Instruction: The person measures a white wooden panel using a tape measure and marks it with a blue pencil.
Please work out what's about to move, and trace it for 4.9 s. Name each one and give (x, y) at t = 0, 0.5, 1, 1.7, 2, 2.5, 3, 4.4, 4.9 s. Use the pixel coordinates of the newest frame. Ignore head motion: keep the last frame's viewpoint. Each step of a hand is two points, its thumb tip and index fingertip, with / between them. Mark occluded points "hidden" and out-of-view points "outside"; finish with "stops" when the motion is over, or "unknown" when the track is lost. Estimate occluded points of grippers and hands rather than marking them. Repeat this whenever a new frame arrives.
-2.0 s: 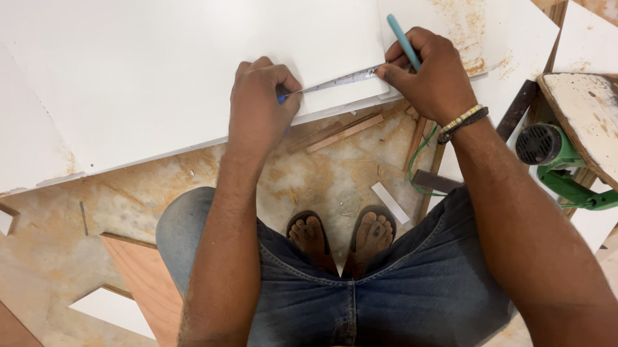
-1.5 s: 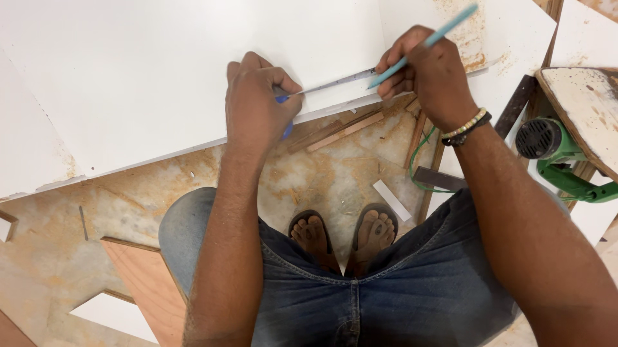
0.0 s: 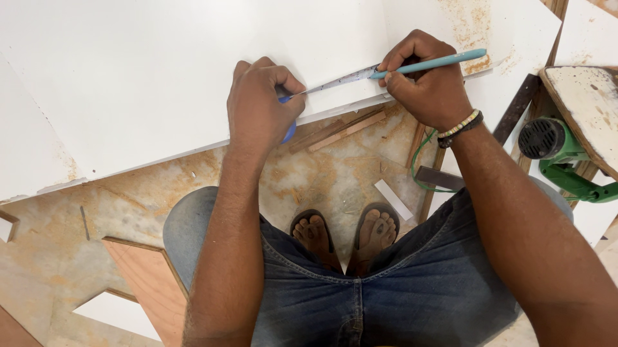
blue and white tape measure: (285, 111) (285, 112) (286, 111) (288, 112) (287, 110) (288, 109) (288, 108) (306, 104) (304, 101)
light blue pencil: (428, 65) (426, 64) (427, 62) (428, 65) (429, 66) (427, 66) (426, 66) (458, 60) (458, 58)
left hand: (301, 97)/(296, 96) (300, 97)/(296, 96) (301, 96)/(297, 96) (302, 99)/(298, 99) (302, 98)/(298, 97) (301, 97)/(299, 96) (302, 97)/(299, 96) (322, 82)/(314, 88) (323, 84)/(315, 89)
right hand: (392, 71)/(395, 69) (389, 73)/(393, 69) (394, 70)/(396, 68) (393, 73)/(396, 69) (391, 75)/(397, 71) (392, 75)/(395, 71) (395, 76)/(395, 74) (427, 66)/(427, 65) (427, 70)/(423, 75)

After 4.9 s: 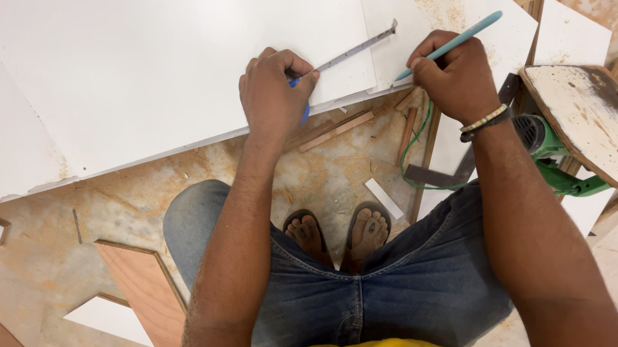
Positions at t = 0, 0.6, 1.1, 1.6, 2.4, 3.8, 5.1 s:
blue and white tape measure: (296, 93) (297, 86) (300, 82) (276, 84) stops
light blue pencil: (448, 47) (456, 29) (451, 30) (448, 30) (420, 42) (411, 44) (412, 38)
left hand: (315, 75)/(307, 80) (317, 77)/(309, 83) (319, 76)/(311, 78) (292, 79)/(287, 82) (292, 74)/(286, 78) stops
right hand: (419, 60)/(414, 65) (427, 36)/(415, 44) (424, 31)/(403, 44) (418, 33)/(403, 39) (390, 51)/(382, 50) (382, 53)/(373, 52) (378, 51)/(374, 48)

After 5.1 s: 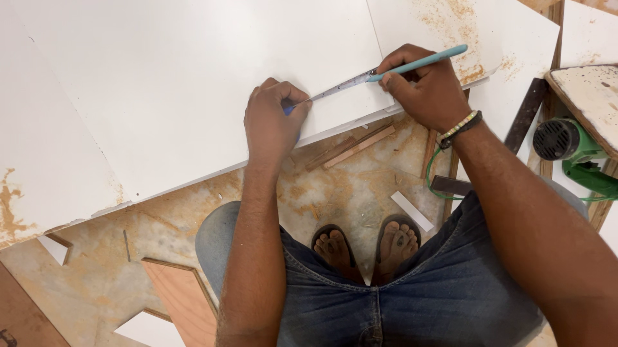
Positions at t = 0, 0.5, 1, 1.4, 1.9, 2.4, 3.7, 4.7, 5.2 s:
light blue pencil: (417, 64) (416, 71) (415, 67) (415, 67) (413, 69) (413, 69) (456, 47) (404, 92) (392, 103)
right hand: (385, 77)/(382, 75) (390, 78)/(387, 70) (391, 76)/(386, 74) (390, 75)/(386, 74) (388, 77)/(384, 75) (389, 77)/(385, 76) (436, 54)/(430, 52) (378, 97)/(370, 94) (374, 110)/(367, 107)

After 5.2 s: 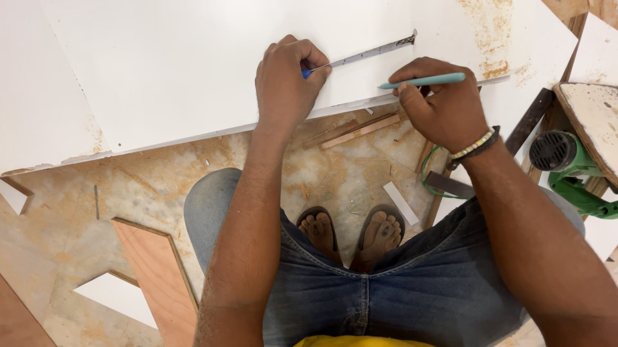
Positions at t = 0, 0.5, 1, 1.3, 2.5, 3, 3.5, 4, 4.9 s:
blue and white tape measure: (306, 74) (310, 76) (312, 84) (310, 86) (310, 91) (310, 90) (311, 90) (313, 95) (380, 136)
light blue pencil: (422, 81) (473, 46) (468, 48) (466, 46) (453, 48) (453, 46) (461, 42) (502, 22) (507, 93)
left hand: (327, 69)/(321, 72) (331, 71)/(324, 74) (326, 75)/(321, 75) (327, 77)/(321, 76) (326, 79)/(320, 80) (326, 77)/(321, 78) (327, 78)/(322, 75) (321, 57)/(319, 56) (424, 126)/(427, 100)
right hand: (402, 86)/(393, 83) (450, 49)/(436, 55) (437, 55)/(428, 55) (433, 54)/(425, 53) (423, 58)/(412, 60) (424, 57)/(412, 59) (431, 55)/(419, 59) (494, 12)/(454, 25) (476, 96)/(438, 104)

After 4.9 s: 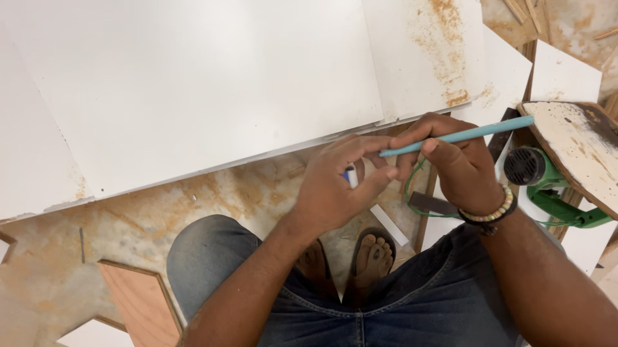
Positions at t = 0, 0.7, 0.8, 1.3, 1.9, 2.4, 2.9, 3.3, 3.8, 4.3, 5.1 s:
blue and white tape measure: (351, 176) (341, 196) (339, 197) (313, 160) (314, 151) (314, 150) (313, 149) (313, 147) (314, 147) (314, 146) (316, 135)
light blue pencil: (457, 137) (470, 118) (465, 119) (423, 90) (421, 83) (421, 83) (419, 87) (407, 94) (421, 89) (416, 91) (399, 71)
left hand: (389, 167)/(390, 142) (356, 136)/(376, 157) (353, 137)/(381, 147) (308, 104)/(322, 105) (313, 91)/(327, 98) (313, 88)/(328, 96) (312, 87)/(328, 97) (313, 86)/(329, 96) (313, 86)/(330, 97) (313, 88)/(329, 96) (359, 149)/(323, 86)
right hand: (430, 140)/(400, 146) (470, 114)/(433, 133) (458, 120)/(425, 136) (387, 100)/(387, 99) (388, 91)/(385, 89) (388, 92)/(384, 90) (387, 95)/(384, 93) (381, 94)/(380, 85) (389, 94)/(386, 91) (388, 97)/(383, 93) (391, 104)/(391, 106)

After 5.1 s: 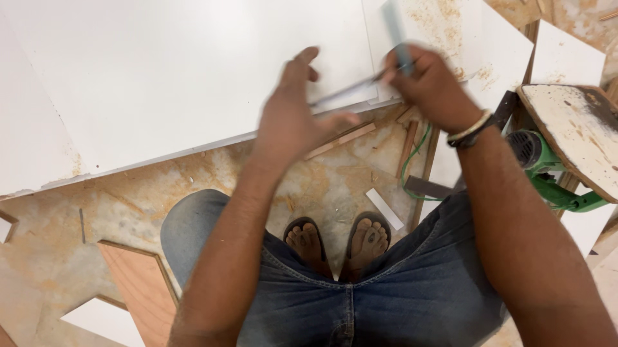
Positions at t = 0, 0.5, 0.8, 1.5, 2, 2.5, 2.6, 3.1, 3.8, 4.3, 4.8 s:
blue and white tape measure: (309, 110) (310, 101) (299, 88) (297, 117) (300, 123) stops
light blue pencil: (397, 37) (507, 29) (364, 63) (368, 68) (396, 61) (402, 66) (402, 66) (407, 65) (456, 75) (421, 92) (413, 89)
left hand: (354, 124)/(316, 56) (326, 100)/(319, 98) (315, 83)/(307, 84) (322, 91)/(313, 90) (322, 88)/(315, 89) (327, 92)/(318, 93) stops
right hand: (388, 74)/(389, 77) (469, 59)/(479, 55) (377, 72)/(379, 60) (378, 72)/(374, 65) (401, 65)/(405, 57) (405, 70)/(407, 63) (407, 69)/(407, 63) (405, 73)/(408, 65) (453, 69)/(424, 75) (383, 90)/(392, 85) (375, 87)/(383, 86)

